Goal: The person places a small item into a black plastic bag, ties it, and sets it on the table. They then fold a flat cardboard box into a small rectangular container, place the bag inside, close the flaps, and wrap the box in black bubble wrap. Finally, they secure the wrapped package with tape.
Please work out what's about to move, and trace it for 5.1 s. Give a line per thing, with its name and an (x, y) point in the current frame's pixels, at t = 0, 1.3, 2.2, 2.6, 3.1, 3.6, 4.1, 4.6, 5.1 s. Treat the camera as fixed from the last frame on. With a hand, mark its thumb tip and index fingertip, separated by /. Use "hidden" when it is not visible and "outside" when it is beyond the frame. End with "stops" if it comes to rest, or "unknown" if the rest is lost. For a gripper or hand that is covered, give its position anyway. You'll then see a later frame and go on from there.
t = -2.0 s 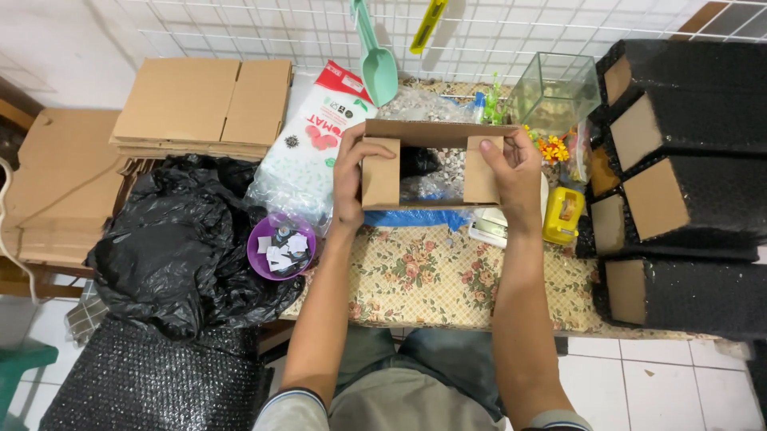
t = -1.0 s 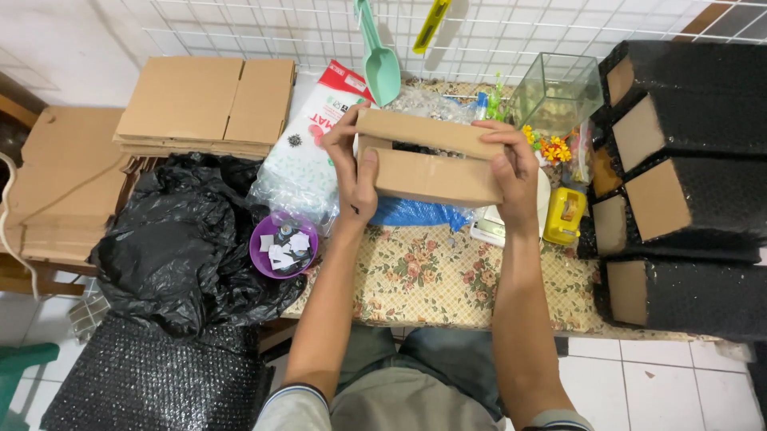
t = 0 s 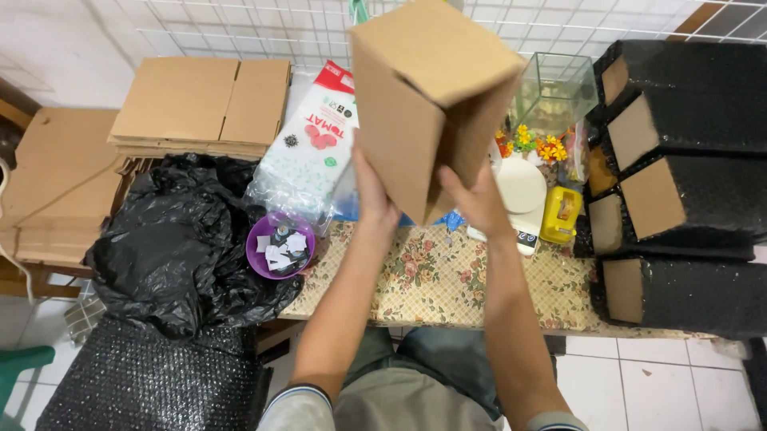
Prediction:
small brown cardboard box: (431, 105) (411, 126) (398, 118) (399, 117) (400, 120) (405, 120) (418, 122) (400, 129) (400, 135)
left hand: (357, 124)/(392, 125) (377, 158)/(404, 145) (414, 173)/(374, 147) (400, 163)/(380, 145) (402, 156)/(408, 146) (369, 145)/(382, 121) (432, 124)/(437, 120) (432, 195)/(432, 166) (404, 190)/(414, 194)
right hand: (421, 169)/(446, 122) (454, 146)/(469, 97) (449, 182)/(440, 115) (401, 183)/(407, 141) (399, 185)/(405, 148) (445, 186)/(443, 136) (457, 158)/(467, 129) (478, 166)/(450, 139) (452, 181)/(440, 156)

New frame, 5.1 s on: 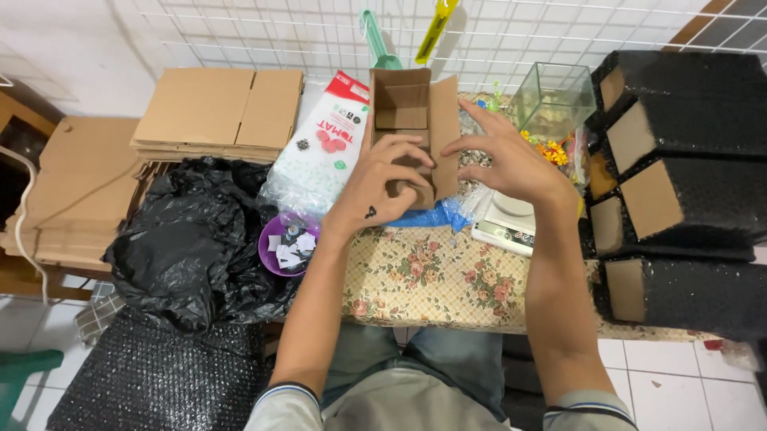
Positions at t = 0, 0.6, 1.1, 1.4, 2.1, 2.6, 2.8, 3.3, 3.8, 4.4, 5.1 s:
small brown cardboard box: (407, 138) (409, 140) (406, 140) (408, 140) (410, 143) (418, 154) (417, 154) (423, 153) (420, 160) (439, 152) (438, 146)
left hand: (411, 190)/(420, 194) (421, 195)/(424, 201) (411, 178)/(421, 176) (396, 167)/(408, 111) (407, 168)/(414, 113) (430, 128)/(412, 102) (427, 121)/(410, 99) (424, 139)/(421, 93) (412, 125)/(405, 108) (410, 142)/(411, 104) (392, 130)/(388, 103)
right hand: (457, 180)/(446, 157) (424, 181)/(422, 141) (421, 183)/(405, 123) (424, 134)/(437, 87) (421, 128)/(448, 67) (432, 111)/(436, 103) (427, 113)/(435, 94) (433, 107)/(453, 106) (417, 141)/(414, 101) (426, 144)/(414, 114) (417, 140)/(404, 118)

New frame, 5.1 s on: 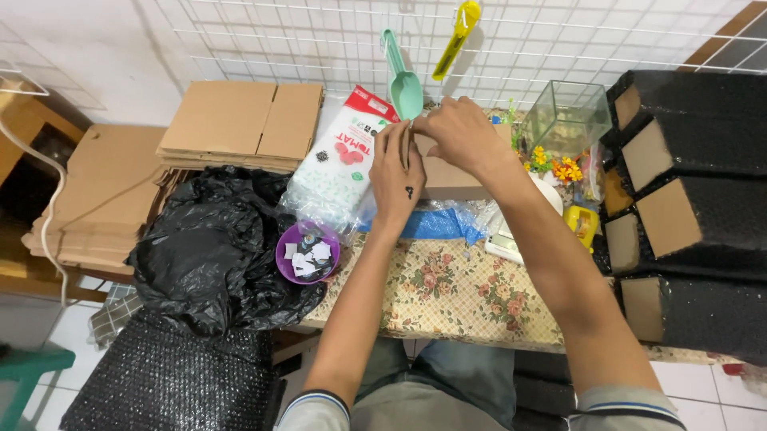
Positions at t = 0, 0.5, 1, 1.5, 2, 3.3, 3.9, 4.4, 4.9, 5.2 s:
small brown cardboard box: (455, 162) (460, 162) (458, 160) (455, 161) (455, 160) (470, 154) (471, 126) (470, 132) (461, 139) (459, 141)
left hand: (411, 145)/(408, 119) (402, 150)/(404, 123) (399, 151)/(404, 128) (393, 149)/(401, 142) (412, 158)/(408, 156) (412, 137)/(412, 108) (407, 117)/(403, 79) (405, 139)/(393, 118) (398, 146)/(412, 139) (406, 144)/(423, 136)
right hand: (434, 155)/(422, 133) (446, 154)/(434, 145) (426, 147)/(427, 133) (428, 134)/(431, 131) (424, 150)/(428, 138) (539, 140)/(541, 109) (537, 133)/(543, 103) (521, 153)/(534, 144) (537, 154)/(518, 136) (504, 163)/(509, 142)

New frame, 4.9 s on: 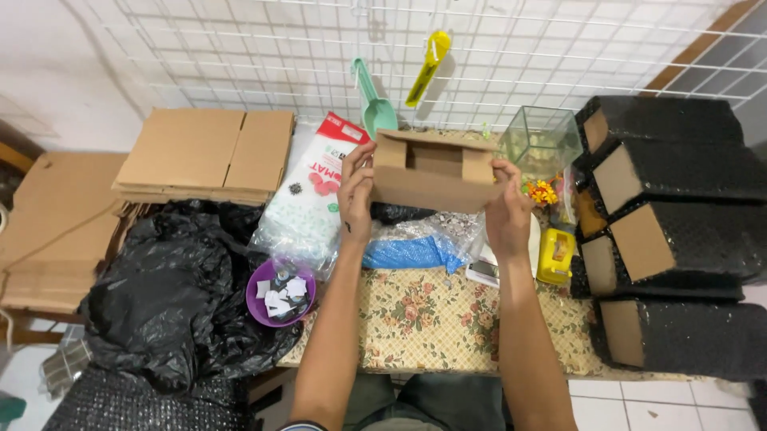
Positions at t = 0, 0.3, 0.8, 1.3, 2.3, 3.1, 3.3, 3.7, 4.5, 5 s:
small brown cardboard box: (435, 170) (433, 174) (455, 187) (457, 180) (419, 173) (411, 172) (414, 170) (404, 148) (390, 143) (439, 182)
small black plastic bag bundle: (398, 213) (398, 213) (398, 213) (398, 213) (398, 213) (398, 213) (398, 213) (398, 213) (407, 225) (440, 175)
left hand: (371, 179)/(385, 172) (379, 179)/(396, 171) (429, 222)/(415, 151) (424, 197)/(395, 136) (363, 169)/(358, 155) (380, 171)/(372, 146) (371, 178)/(371, 148) (353, 167)/(342, 142) (344, 166)/(327, 147) (388, 181)/(394, 154)
right hand: (511, 184)/(492, 165) (479, 194)/(484, 172) (467, 218)/(516, 157) (529, 189)/(546, 164) (421, 207)/(447, 121) (400, 215)/(413, 129) (403, 214)/(407, 131) (402, 233)/(389, 227) (408, 233)/(393, 219) (442, 186)/(435, 167)

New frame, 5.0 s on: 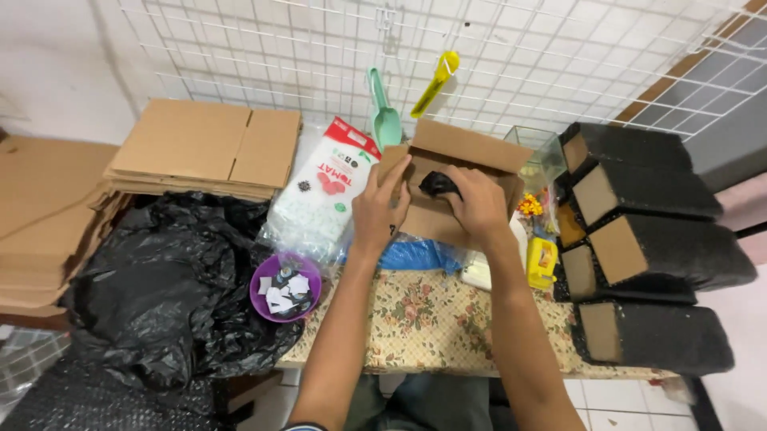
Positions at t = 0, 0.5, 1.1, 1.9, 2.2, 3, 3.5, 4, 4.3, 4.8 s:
small brown cardboard box: (455, 186) (459, 191) (458, 196) (458, 205) (458, 205) (458, 205) (458, 191) (453, 179) stops
small black plastic bag bundle: (440, 184) (442, 191) (449, 202) (441, 200) (441, 200) (454, 196) (441, 196) stops
left hand: (403, 184)/(414, 158) (427, 188)/(438, 177) (440, 197)/(442, 186) (432, 219)/(435, 183) (431, 217)/(439, 181) (449, 195)/(460, 176) (424, 191)/(437, 164) (403, 181)/(405, 159) (258, 212)/(263, 199) (233, 260)/(229, 229)
right hand: (449, 193)/(443, 175) (432, 192)/(436, 177) (455, 199)/(456, 188) (447, 202)/(455, 194) (451, 197)/(456, 187) (457, 192)/(466, 181) (461, 179)/(473, 157) (438, 169)/(443, 156) (295, 271)/(296, 263) (282, 270)/(278, 268)

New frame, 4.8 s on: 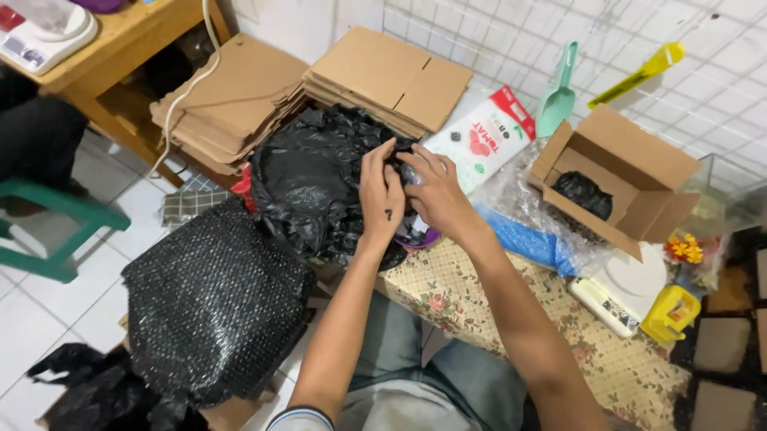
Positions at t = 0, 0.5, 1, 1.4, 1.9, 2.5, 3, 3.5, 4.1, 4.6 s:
small round sticker: hidden (466, 169) (605, 196) (638, 192) (621, 190) (616, 193) (626, 189) (620, 201) (608, 202) (599, 204)
left hand: (386, 169)/(395, 142) (476, 176)/(474, 158) (606, 196)/(595, 183) (652, 181)/(665, 168) (611, 183)/(627, 178) (632, 175)/(653, 166) (628, 182)/(643, 167) (622, 198)/(641, 184) (596, 204)/(617, 196) (550, 132)/(556, 118)
right hand: (412, 200)/(410, 196) (467, 169)/(469, 162) (611, 199)/(624, 183) (646, 194)/(662, 180) (622, 191)/(623, 187) (627, 189)/(625, 187) (627, 189)/(631, 183) (625, 204)/(637, 197) (654, 204)/(657, 199) (705, 224)/(704, 215)

